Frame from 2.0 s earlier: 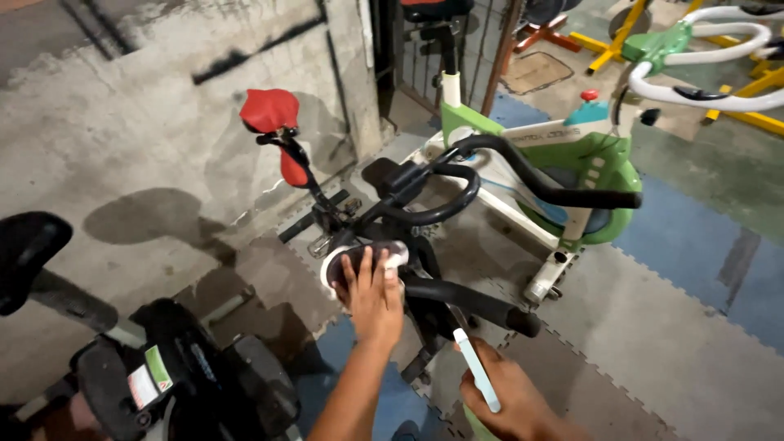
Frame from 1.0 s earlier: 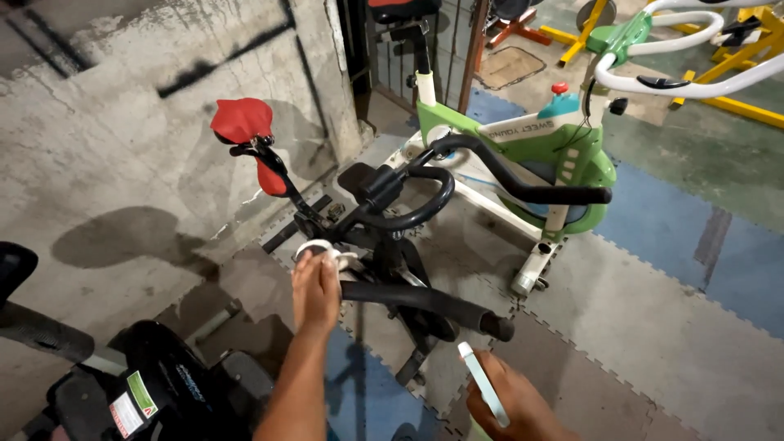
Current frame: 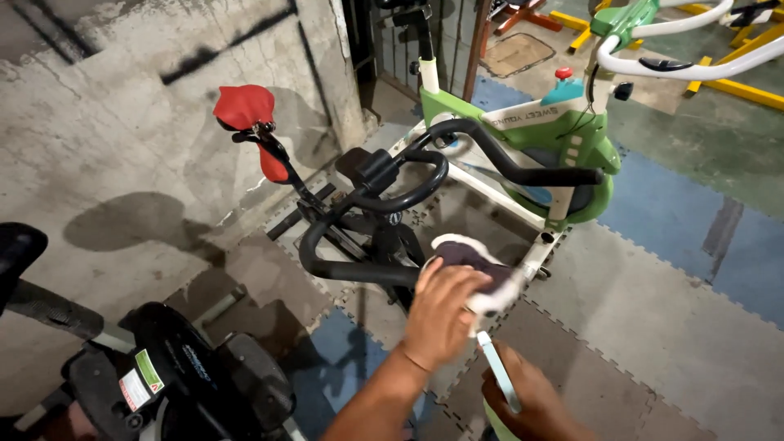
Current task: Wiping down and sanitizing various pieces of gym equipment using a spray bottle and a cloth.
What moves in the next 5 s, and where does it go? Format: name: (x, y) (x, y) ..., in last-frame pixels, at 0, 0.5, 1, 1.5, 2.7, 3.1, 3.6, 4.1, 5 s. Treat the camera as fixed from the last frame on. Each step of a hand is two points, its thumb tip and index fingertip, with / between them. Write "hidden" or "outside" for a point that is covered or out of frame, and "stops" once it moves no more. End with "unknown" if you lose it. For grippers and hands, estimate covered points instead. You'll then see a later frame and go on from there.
purple and white cleaning cloth: (472, 268) (361, 253) (435, 268) (474, 281) (400, 260) (340, 252) (280, 240) (262, 249) outside
green spray bottle with pale blue trigger head: (500, 397) (503, 398) (501, 407) (510, 406) (487, 406) (431, 402) (400, 398) (417, 404) (377, 432)
left hand: (469, 308)/(487, 279) (390, 259)/(383, 262) (415, 266)/(426, 265) (488, 316)/(500, 291) (412, 296)/(418, 269) (364, 279)/(361, 256) (299, 252)/(296, 244) (260, 258)/(273, 263) outside
right hand: (489, 389)/(485, 346) (491, 388)/(482, 342) (488, 392)/(478, 346) (502, 401)/(501, 348) (474, 396)/(464, 351) (418, 393)/(406, 349) (388, 390)/(377, 347) (403, 396)/(388, 361) outside/(343, 414)

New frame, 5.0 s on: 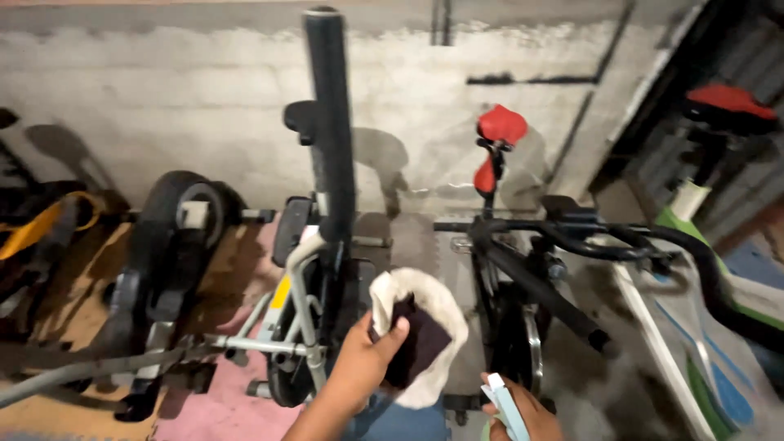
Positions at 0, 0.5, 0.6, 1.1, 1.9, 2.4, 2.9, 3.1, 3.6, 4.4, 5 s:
purple and white cleaning cloth: (419, 336) (271, 224) (294, 200) (335, 178) (391, 175) (409, 130) (417, 122) (419, 193) (405, 182) (439, 125) (395, 246)
green spray bottle with pale blue trigger head: (508, 419) (507, 397) (501, 391) (469, 347) (463, 289) (470, 251) (474, 263) (472, 267) (479, 285) (471, 325) (437, 376)
left hand: (402, 328)/(403, 318) (254, 234)/(274, 213) (273, 208)/(304, 192) (319, 181)/(345, 171) (410, 207)/(397, 172) (378, 133)/(404, 103) (446, 141)/(393, 104) (444, 210)/(398, 175) (447, 207)/(453, 167) (446, 145)/(420, 96) (420, 258)/(385, 221)
right hand: (495, 426)/(489, 383) (504, 407)/(483, 352) (498, 402)/(475, 341) (465, 332)/(443, 285) (456, 290)/(440, 248) (454, 272)/(450, 227) (458, 282)/(455, 243) (458, 285)/(453, 240) (464, 305)/(461, 264) (463, 338)/(452, 299) (428, 372)/(420, 328)

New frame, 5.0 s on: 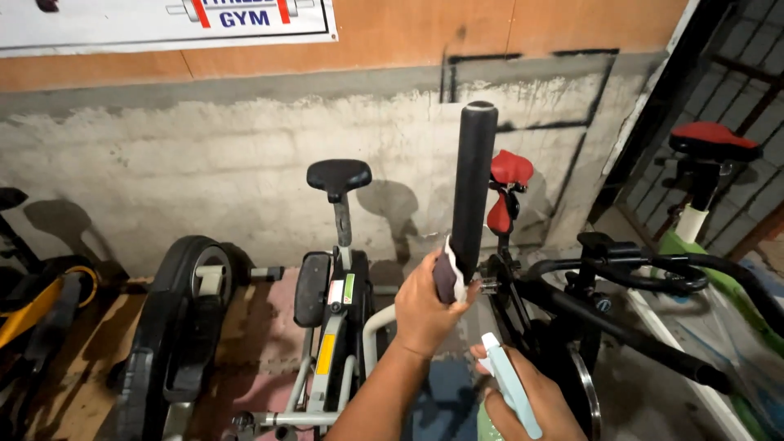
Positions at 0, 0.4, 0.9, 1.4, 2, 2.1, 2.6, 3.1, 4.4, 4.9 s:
purple and white cleaning cloth: (450, 274) (401, 316) (371, 389) (349, 399) (342, 387) (341, 387) (373, 421) (385, 360) (389, 359) (459, 286)
green spray bottle with pale blue trigger head: (505, 403) outside outside outside outside outside outside outside outside outside
left hand: (474, 285)/(439, 251) (405, 339)/(394, 307) (385, 401)/(363, 384) (354, 438)/(355, 434) (342, 423)/(350, 410) (342, 422)/(350, 406) outside/(364, 403) (403, 395)/(370, 347) (397, 375)/(376, 358) (452, 314)/(443, 274)
right hand: (495, 399)/(479, 355) outside/(451, 401) outside outside outside outside outside outside outside outside/(448, 425)

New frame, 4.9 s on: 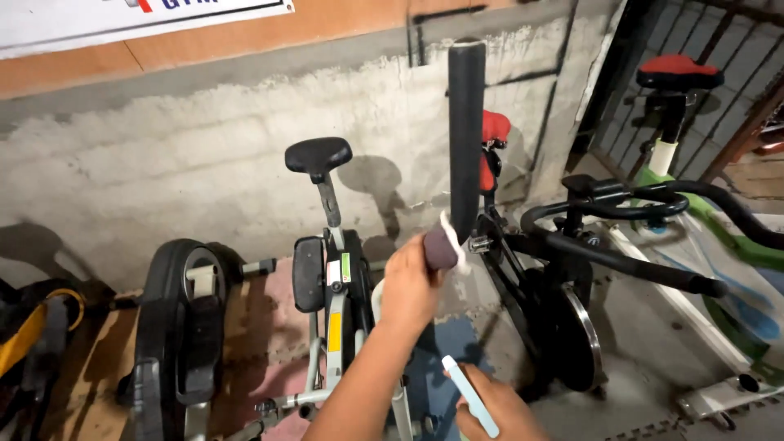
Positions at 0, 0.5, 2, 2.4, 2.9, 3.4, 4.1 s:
purple and white cleaning cloth: (443, 244) (423, 262) (336, 327) (477, 181) (465, 183) (421, 236) (402, 225)
green spray bottle with pale blue trigger head: (470, 408) (492, 421) (509, 426) (497, 414) (515, 396) (531, 374) (524, 371)
left hand: (440, 271)/(426, 234) (428, 285)/(413, 252) (352, 349)/(348, 335) (486, 227)/(446, 158) (489, 213)/(460, 190) (448, 261)/(418, 238) (423, 259)/(423, 257)
right hand: (466, 417)/(450, 372) (483, 422)/(469, 379) (504, 429)/(485, 398) (486, 423)/(471, 388) (508, 400)/(488, 360) (524, 369)/(495, 322) (514, 367)/(493, 324)

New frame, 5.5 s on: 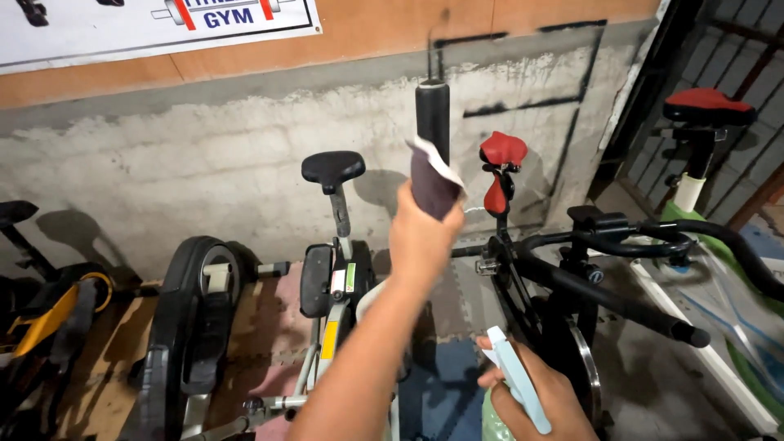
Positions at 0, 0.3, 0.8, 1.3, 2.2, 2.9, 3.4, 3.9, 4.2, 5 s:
purple and white cleaning cloth: (435, 179) (430, 243) (373, 289) (353, 353) outside outside outside outside outside outside
green spray bottle with pale blue trigger head: (510, 399) (495, 410) (463, 431) outside outside outside outside outside outside outside
left hand: (459, 209)/(419, 184) (438, 266)/(412, 235) (379, 309)/(368, 291) (362, 369)/(350, 356) outside outside outside outside outside outside
right hand: (501, 394)/(485, 345) (486, 404)/(467, 361) (455, 428)/(435, 382) outside/(402, 422) outside/(348, 429) outside outside outside outside outside

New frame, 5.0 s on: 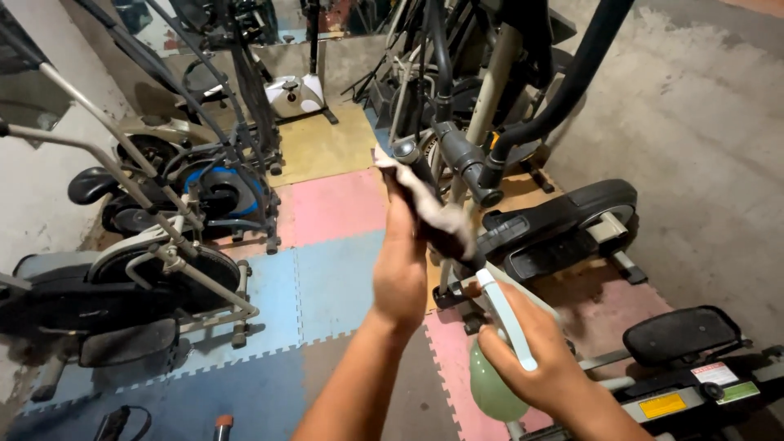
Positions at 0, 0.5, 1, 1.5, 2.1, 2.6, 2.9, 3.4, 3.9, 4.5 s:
purple and white cleaning cloth: (425, 206) (410, 177) (467, 277) (390, 167) (395, 206) (445, 268) (475, 299) (451, 321) (460, 317) (519, 337)
green spray bottle with pale blue trigger head: (500, 353) (510, 381) (513, 400) (521, 403) (510, 402) (523, 418) (543, 431) (549, 440) (542, 440) outside
left hand: (398, 193)/(434, 213) (438, 187)/(399, 171) (468, 268)/(461, 259) (426, 169)/(368, 160) (416, 213)/(404, 187) (443, 258)/(433, 242) (475, 289)/(479, 286) (437, 328)/(454, 303) (455, 321)/(466, 309) (523, 322)/(522, 321)
right hand: (489, 334)/(474, 288) (498, 363)/(486, 318) (504, 384)/(491, 336) (515, 385)/(502, 334) (499, 388)/(487, 342) (510, 398)/(503, 356) (529, 408)/(524, 361) (535, 419)/(529, 372) (526, 416)/(522, 369) outside/(574, 427)

